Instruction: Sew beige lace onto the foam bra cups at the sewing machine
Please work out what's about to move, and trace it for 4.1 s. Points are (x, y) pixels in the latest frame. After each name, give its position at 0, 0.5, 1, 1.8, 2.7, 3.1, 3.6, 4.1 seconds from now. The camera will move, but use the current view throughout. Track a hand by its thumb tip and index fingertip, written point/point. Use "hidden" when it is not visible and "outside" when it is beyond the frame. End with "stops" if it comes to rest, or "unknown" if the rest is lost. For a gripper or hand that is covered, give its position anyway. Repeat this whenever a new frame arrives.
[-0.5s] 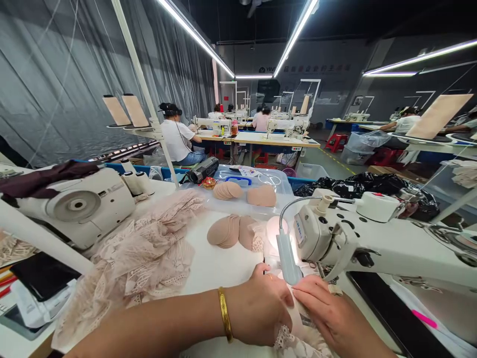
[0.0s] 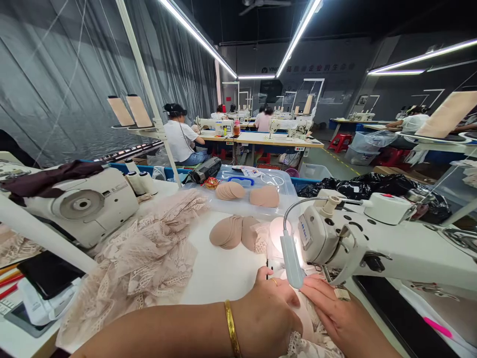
beige lace-covered bra cup: (307, 328) (305, 326) (298, 315) (298, 310) (297, 304) (295, 292) (293, 293) (295, 297)
left hand: (292, 347)/(297, 348) (293, 336)/(294, 322) (278, 304)/(277, 310) (266, 288)/(271, 293) (269, 290)/(276, 294) (289, 322)/(270, 289) (262, 316)/(276, 310) (267, 284)/(278, 294)
right hand: (315, 299)/(297, 284) (318, 299)/(298, 287) (318, 307)/(303, 310) (321, 307)/(307, 300) (322, 311)/(307, 297) (314, 304)/(297, 295) (332, 300)/(318, 291) (313, 300)/(300, 279)

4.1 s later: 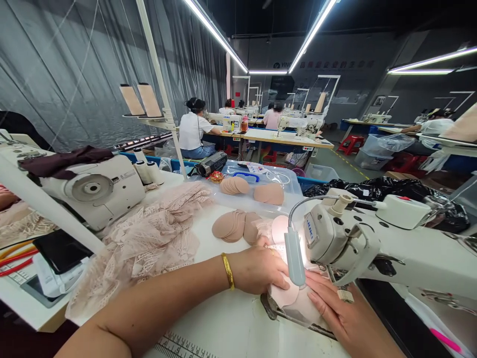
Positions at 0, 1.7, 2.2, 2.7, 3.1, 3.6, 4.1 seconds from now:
beige lace-covered bra cup: (294, 293) (296, 292) (296, 292) (299, 289) (295, 278) (294, 279) (285, 256)
left hand: (266, 279)/(277, 289) (269, 273)/(275, 282) (270, 277)/(280, 284) (274, 279)/(273, 281) (288, 314)/(277, 305) (287, 293)/(273, 288) (272, 230)/(280, 227)
right hand: (312, 299)/(300, 277) (320, 296)/(312, 276) (319, 299)/(312, 278) (320, 301)/(312, 287) (311, 316)/(300, 319) (309, 301)/(296, 287) (307, 299)/(300, 284)

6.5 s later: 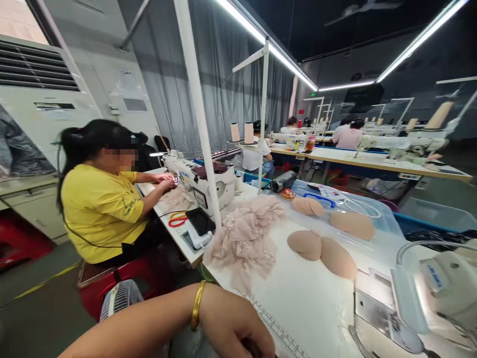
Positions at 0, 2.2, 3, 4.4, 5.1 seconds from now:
beige lace piece: hidden (345, 312) (379, 357) (348, 350) (354, 344)
beige foam bra cup: hidden (311, 239) (311, 239) (312, 243) (379, 333)
left hand: outside (324, 288)/(328, 277) (392, 333)/(365, 330) (321, 257)/(319, 248) (354, 301)/(350, 301)

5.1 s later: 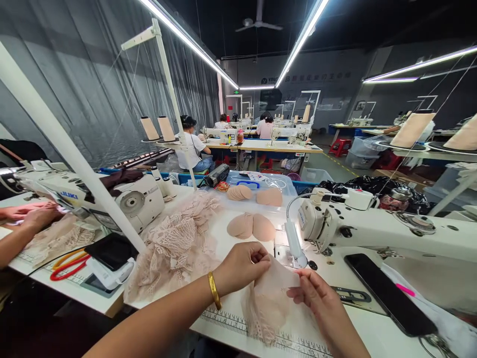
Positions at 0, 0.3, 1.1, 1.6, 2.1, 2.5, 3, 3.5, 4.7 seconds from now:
beige lace piece: (270, 298) (264, 322) (266, 307) (273, 259) (279, 265) (287, 269) (291, 271) stops
beige foam bra cup: (277, 281) (274, 305) (265, 303) (269, 260) (279, 264) (287, 267) (290, 268) stops
left hand: (267, 265)/(266, 266) (289, 331)/(301, 279) (287, 305)/(273, 285) (270, 275)/(261, 278) (282, 270)/(271, 256) (283, 278)/(272, 275) (285, 278)/(278, 276) (287, 280)/(282, 277) (289, 269)/(285, 266)

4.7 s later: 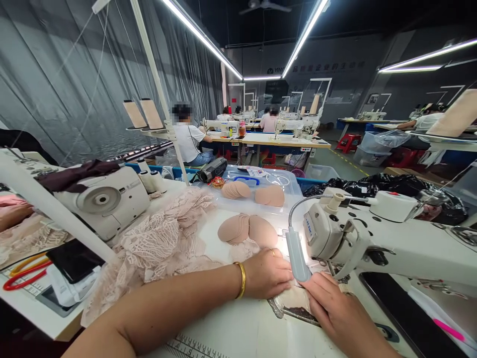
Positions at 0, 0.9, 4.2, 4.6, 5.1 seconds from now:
beige lace piece: (295, 293) (298, 293) (294, 325) (298, 324) (302, 326)
beige foam bra cup: (295, 290) (298, 289) (298, 297) (306, 299) (307, 300)
right hand: (313, 293)/(297, 283) (316, 292)/(307, 292) (320, 297)/(297, 291) (315, 295)/(302, 288) (320, 295)/(302, 282)

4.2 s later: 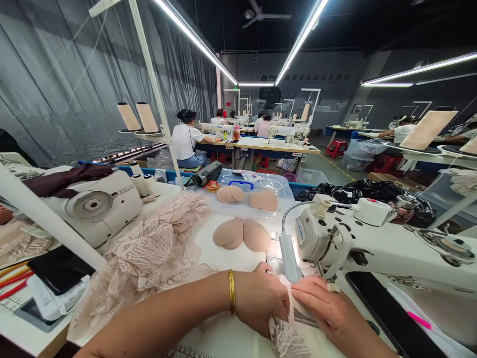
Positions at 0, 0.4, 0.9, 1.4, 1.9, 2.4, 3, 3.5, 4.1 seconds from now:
beige lace piece: (287, 326) (291, 325) (295, 326) (294, 316) (292, 308) (299, 302) (297, 296) stops
beige foam bra cup: (291, 298) (298, 300) (299, 301) (298, 299) (294, 289) (294, 284) (291, 278) (295, 288) (296, 293)
right hand: (311, 298)/(290, 293) (307, 296)/(294, 289) (311, 295)/(294, 284) (315, 299)/(297, 290) (311, 314)/(295, 313) (318, 296)/(302, 286) (317, 296)/(303, 283) (312, 295)/(298, 284) (312, 297)/(293, 277)

